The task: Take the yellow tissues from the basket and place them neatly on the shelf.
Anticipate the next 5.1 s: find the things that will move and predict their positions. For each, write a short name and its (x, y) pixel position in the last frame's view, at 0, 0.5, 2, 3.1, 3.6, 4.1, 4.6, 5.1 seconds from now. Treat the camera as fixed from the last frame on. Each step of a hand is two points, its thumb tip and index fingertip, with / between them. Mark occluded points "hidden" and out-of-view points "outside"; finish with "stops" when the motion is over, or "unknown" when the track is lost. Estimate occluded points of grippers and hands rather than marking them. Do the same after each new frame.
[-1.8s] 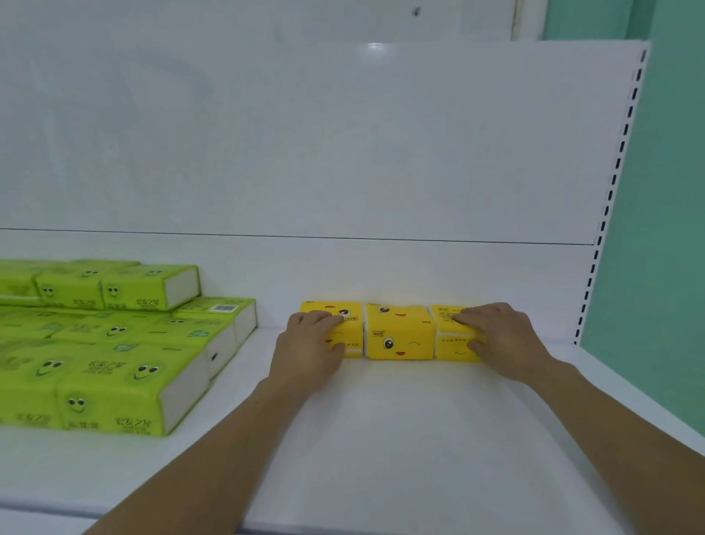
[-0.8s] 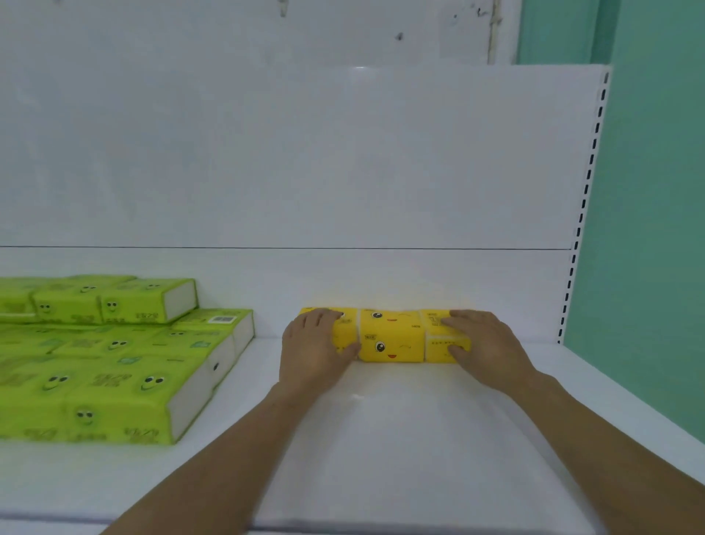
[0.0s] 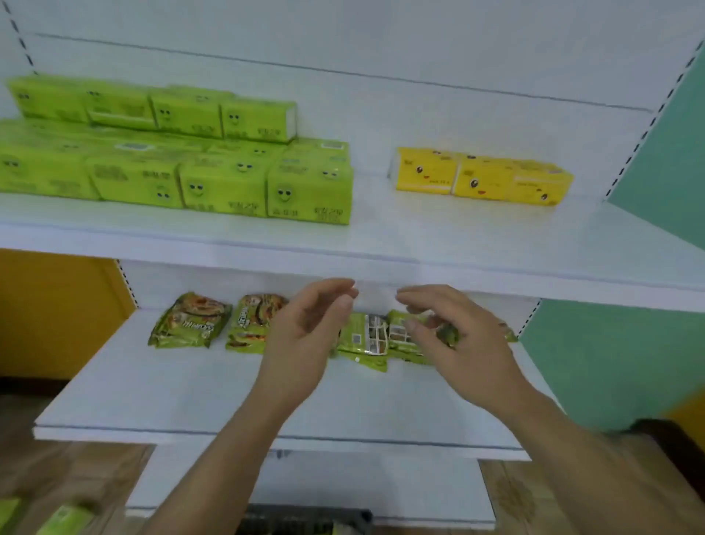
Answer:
yellow tissue pack: hidden outside outside (567, 290) (657, 169) (615, 185) (592, 179) (631, 158)
left hand: (347, 300)/(356, 286) (260, 505)/(264, 502) outside (421, 282)/(438, 277) (577, 163)/(580, 159) (553, 182)/(556, 160) (549, 185)/(554, 163) (566, 179)/(566, 164)
right hand: (407, 319)/(395, 299) (326, 519)/(323, 499) outside (576, 294)/(583, 251) (645, 183)/(663, 153) (601, 210)/(605, 187) (582, 198)/(585, 180) (564, 190)/(567, 172)

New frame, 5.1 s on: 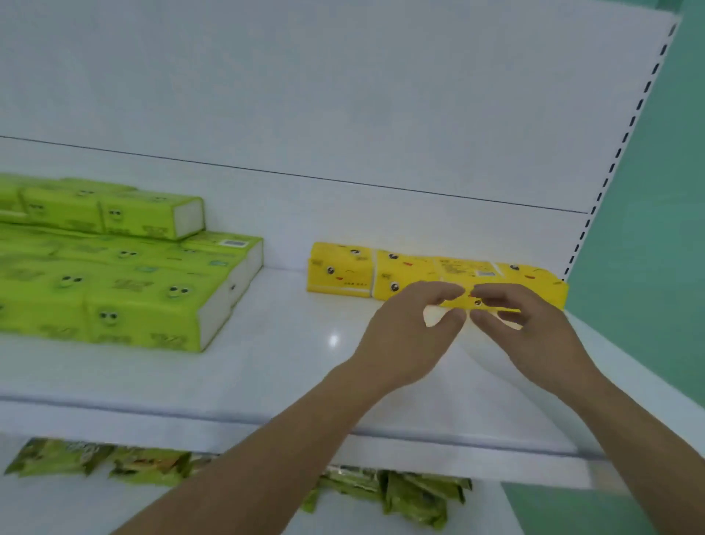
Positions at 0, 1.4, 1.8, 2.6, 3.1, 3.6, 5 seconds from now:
yellow tissue pack: hidden outside outside outside (283, 477) (336, 297) (346, 287)
left hand: (462, 307)/(465, 286) outside outside outside (177, 351)/(205, 329) (306, 286)/(306, 267) (231, 356)/(248, 328)
right hand: (472, 313)/(470, 294) outside outside outside unknown

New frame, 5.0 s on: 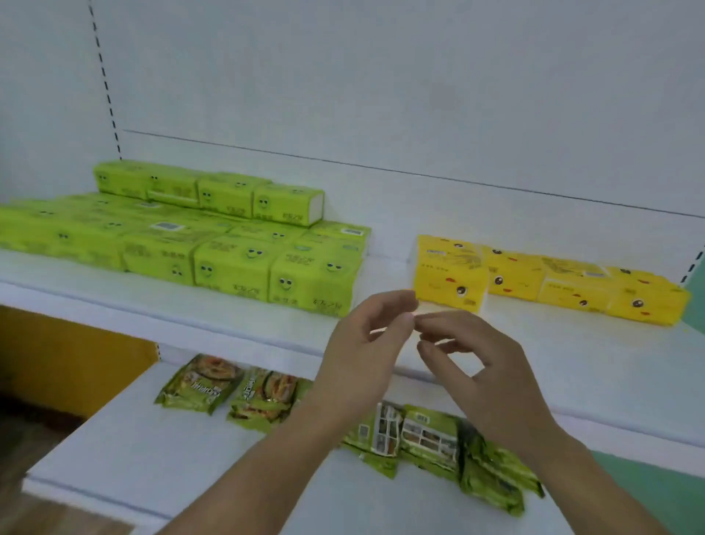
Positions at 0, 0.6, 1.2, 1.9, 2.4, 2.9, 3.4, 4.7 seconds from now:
yellow tissue pack: outside outside outside outside outside (491, 502) (564, 283) (526, 286)
left hand: (408, 317)/(421, 297) outside outside outside outside (342, 493)/(367, 479) (489, 285)/(492, 259) (474, 286)/(477, 264)
right hand: (422, 344)/(411, 324) outside outside outside outside outside/(532, 486) (577, 316)/(583, 256) (503, 326)/(485, 307)

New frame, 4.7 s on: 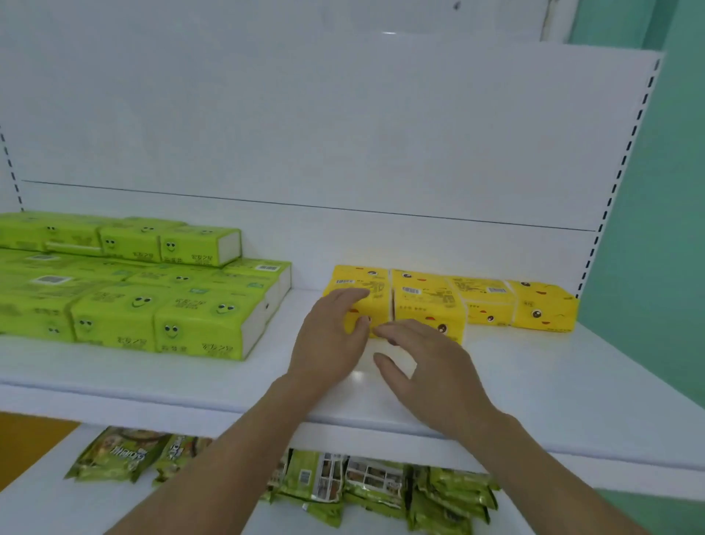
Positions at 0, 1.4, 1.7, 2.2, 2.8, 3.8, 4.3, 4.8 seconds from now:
yellow tissue pack: hidden outside outside outside outside (539, 306) (499, 314) (499, 318)
left hand: (363, 315)/(368, 293) outside outside outside outside (453, 321)/(454, 293) (450, 323)/(450, 305) (451, 326)/(449, 304)
right hand: (377, 355)/(368, 335) outside outside outside outside (528, 331)/(528, 263) (506, 327)/(475, 285) (484, 339)/(472, 286)

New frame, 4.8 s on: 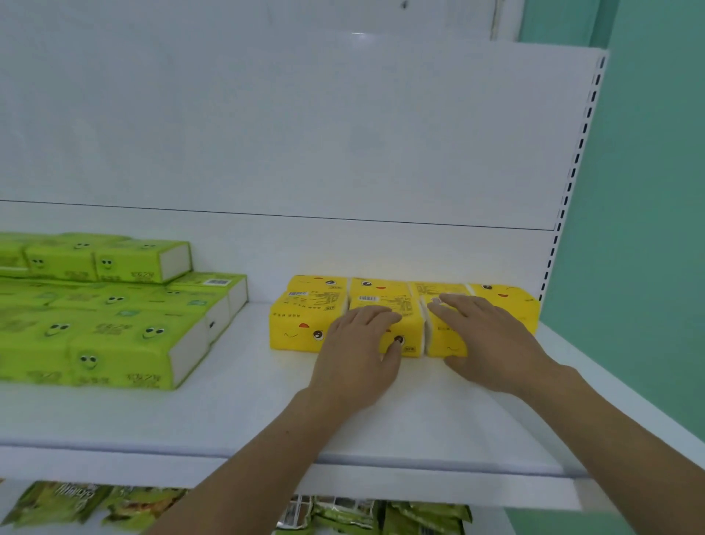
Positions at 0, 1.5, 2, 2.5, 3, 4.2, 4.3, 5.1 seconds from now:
yellow tissue pack: (447, 329) hidden hidden hidden (464, 322) stops
yellow tissue pack: outside outside outside outside outside (546, 308) (536, 331) (515, 332)
left hand: (400, 339)/(401, 315) outside outside outside outside (498, 332)/(498, 299) stops
right hand: (439, 350)/(426, 294) outside outside outside outside (556, 330)/(568, 283) (543, 358)/(541, 303) (519, 353)/(509, 302)

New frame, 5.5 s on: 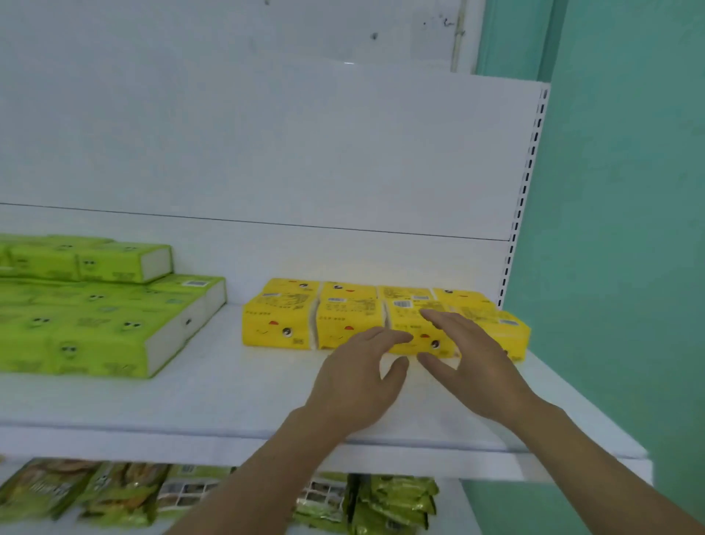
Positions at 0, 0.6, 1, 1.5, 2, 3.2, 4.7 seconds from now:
yellow tissue pack: outside outside outside outside outside outside (287, 348)
left hand: (406, 354)/(415, 332) outside outside outside outside outside (222, 297)/(239, 307)
right hand: (419, 356)/(418, 310) outside outside outside outside outside (252, 370)/(247, 337)

